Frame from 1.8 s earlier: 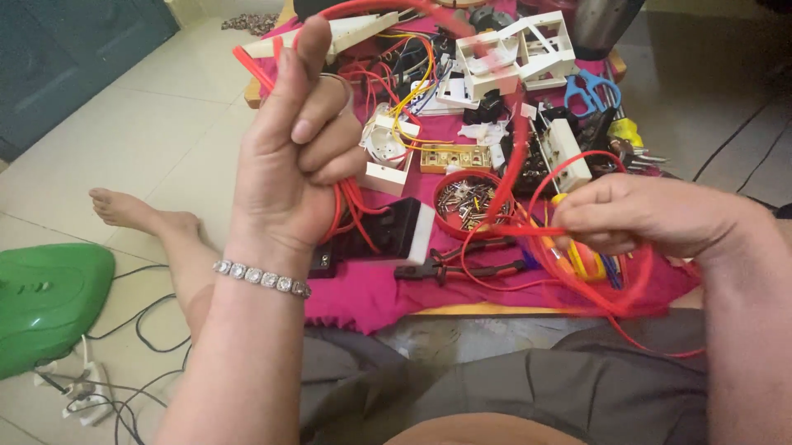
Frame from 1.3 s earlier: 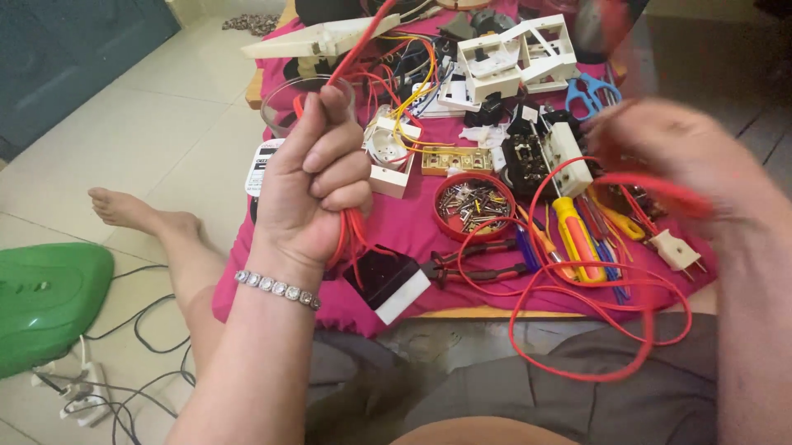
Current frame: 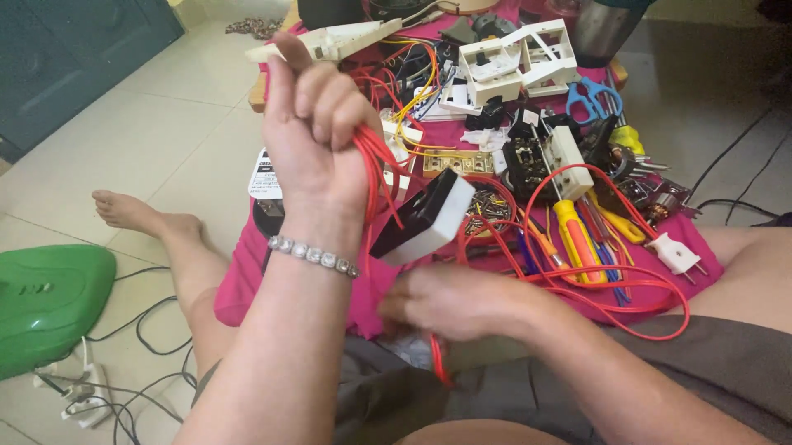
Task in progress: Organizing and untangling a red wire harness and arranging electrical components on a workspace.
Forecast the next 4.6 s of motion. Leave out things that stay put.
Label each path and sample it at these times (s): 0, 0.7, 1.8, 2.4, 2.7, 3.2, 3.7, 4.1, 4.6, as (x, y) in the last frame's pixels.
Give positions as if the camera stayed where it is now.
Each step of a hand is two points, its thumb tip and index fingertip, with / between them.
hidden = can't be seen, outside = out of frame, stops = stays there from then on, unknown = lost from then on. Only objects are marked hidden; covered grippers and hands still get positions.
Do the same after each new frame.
red extension cord with black-and-white socket block and white plug: (375, 167) (419, 195) (496, 189) (494, 206) (446, 180) (456, 171) (421, 159) (423, 171) (388, 221)
left hand: (268, 52)/(274, 35) (396, 84)/(430, 101) (505, 243)/(488, 178) (484, 185)/(480, 209) (411, 124)/(421, 174) (390, 108)/(411, 155) (373, 71)/(397, 115) (435, 168)/(434, 211) (328, 166)/(353, 204)
right hand: (393, 313)/(399, 332) (469, 209)/(461, 202) (493, 175)/(485, 195) (522, 119)/(513, 146) (500, 167)/(480, 162) (564, 139)/(566, 139) (508, 336)/(475, 326) (640, 96)/(622, 80) (616, 165)/(602, 167)

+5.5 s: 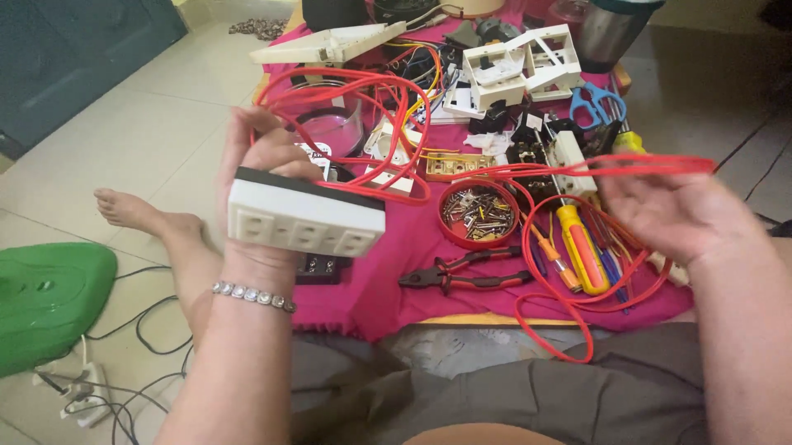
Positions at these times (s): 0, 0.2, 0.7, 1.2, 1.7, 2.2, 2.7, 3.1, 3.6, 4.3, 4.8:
red extension cord with black-and-white socket block and white plug: (384, 179) (387, 186) (408, 200) (401, 182) (408, 208) (423, 188) (467, 235) (463, 237) (475, 233) (451, 244) (433, 221)
left hand: (232, 113)/(238, 110) (230, 95)/(243, 109) (235, 31)/(248, 73) (213, 57)/(217, 72) (244, 109)/(248, 146) (280, 90)/(278, 99) (368, 119)/(363, 183) (360, 137)/(375, 181) (418, 181)/(441, 179) (446, 193)/(441, 202) (337, 105)/(353, 141)
right hand: (652, 161)/(634, 156) (747, 151)/(768, 130) (462, 201)/(460, 187) (473, 187)/(467, 177) (615, 152)/(569, 156) (522, 173)/(534, 146) (460, 221)/(446, 181) (479, 180)/(469, 193) (532, 117)/(518, 147) (470, 162)/(480, 181) (479, 177)/(477, 182)

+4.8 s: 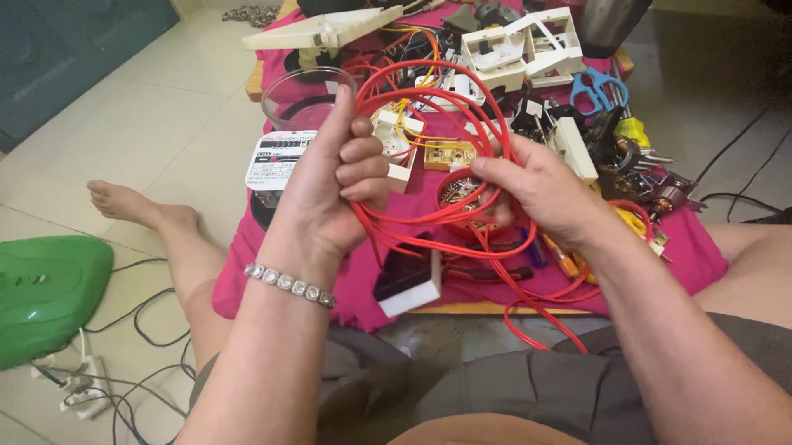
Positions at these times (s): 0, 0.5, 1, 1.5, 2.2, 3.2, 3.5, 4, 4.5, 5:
red extension cord with black-and-white socket block and white plug: (433, 210) (399, 182) (408, 183) (375, 172) (339, 169) (374, 171) (359, 168) (355, 172) (376, 178) (398, 192)
left hand: (334, 89)/(351, 127) (280, 74)/(306, 103) (292, 71)/(318, 101) (251, 87)/(272, 112) (203, 118)/(225, 128) (268, 91)/(283, 107) (247, 97)/(259, 113) (243, 102)/(257, 112) (271, 107)/(285, 118) (322, 126)/(334, 137)
right hand: (481, 165)/(479, 170) (564, 135)/(557, 139) (501, 146)/(478, 154) (603, 117)/(606, 110) (727, 168)/(716, 161) (491, 231)/(506, 236) (703, 50)/(674, 61) (695, 203)/(720, 223) (600, 186)/(619, 188) (700, 116)/(678, 107)

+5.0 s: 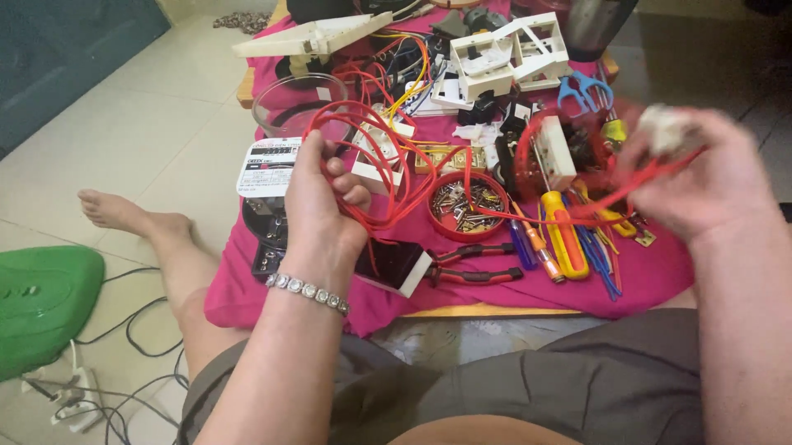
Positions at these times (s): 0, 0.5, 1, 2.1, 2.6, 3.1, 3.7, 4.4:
red extension cord with black-and-white socket block and white plug: (390, 198) (390, 192) (388, 190) (388, 188) (391, 189) (392, 192) (379, 182) (396, 174)
left hand: (313, 135)/(325, 146) (309, 130)/(322, 141) (300, 131)/(313, 143) (300, 132)/(312, 141) (306, 133)/(319, 144) (306, 133)/(319, 143) (285, 117)/(298, 127) (307, 86)/(331, 96)
right hand: (685, 117)/(664, 108) (525, 220)/(537, 157) (663, 76)/(665, 50) (667, 180)/(675, 183) (669, 191)/(664, 201) (637, 184)/(606, 188) (561, 122)/(548, 122) (598, 92)/(572, 103)

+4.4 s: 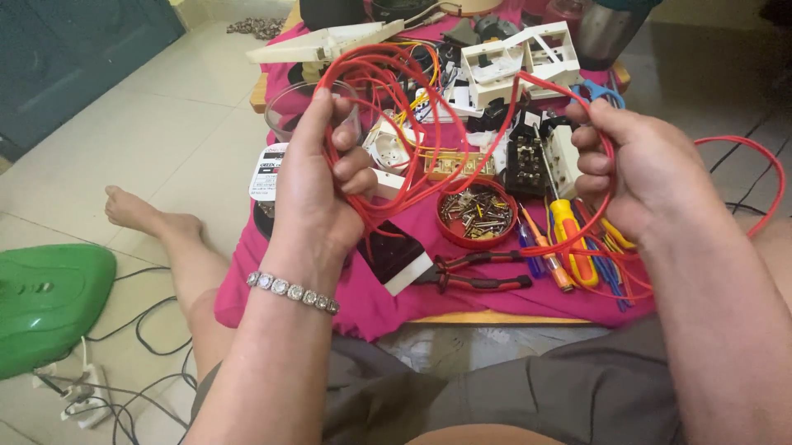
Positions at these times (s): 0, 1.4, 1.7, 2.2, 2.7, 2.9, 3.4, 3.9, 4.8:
red extension cord with black-and-white socket block and white plug: (402, 179) (419, 170) (436, 165) (460, 152) (441, 187) (436, 194) (424, 191) (415, 187) (398, 169)
left hand: (317, 91)/(340, 102) (315, 81)/(355, 91) (385, 93)/(416, 114) (458, 132)/(472, 128) (401, 115)/(420, 132) (384, 114)/(398, 138) (350, 114)/(370, 134) (360, 127)/(376, 135) (375, 95)/(400, 104)
right hand: (604, 101)/(578, 112) (563, 111)/(551, 125) (514, 134)/(500, 145) (493, 139)/(467, 154) (488, 143)/(488, 178) (465, 186)/(468, 217) (464, 227)/(464, 234) (500, 199)/(471, 205) (527, 228)/(507, 242)

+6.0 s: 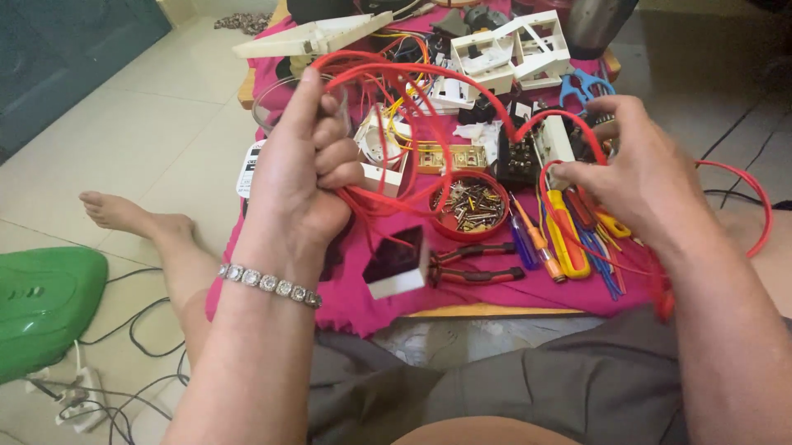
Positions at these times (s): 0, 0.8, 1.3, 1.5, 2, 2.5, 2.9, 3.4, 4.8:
red extension cord with black-and-white socket block and white plug: (390, 167) (381, 171) (373, 181) (385, 179) (428, 188) (370, 172) (440, 187) (397, 171) (363, 171)
left hand: (301, 71)/(324, 104) (272, 71)/(300, 98) (293, 99)/(318, 126) (317, 98)/(342, 127) (350, 93)/(375, 125) (290, 97)/(316, 122) (350, 101)/(376, 135) (265, 93)/(288, 100) (243, 110)/(265, 114)
right hand: (555, 174)/(598, 106) (547, 178)/(539, 178) (646, 68)/(661, 46) (644, 58)/(642, 59) (582, 152)/(578, 158) (617, 111)/(597, 129) (586, 132)/(581, 159) (521, 174)/(510, 185) (658, 191)/(652, 163)

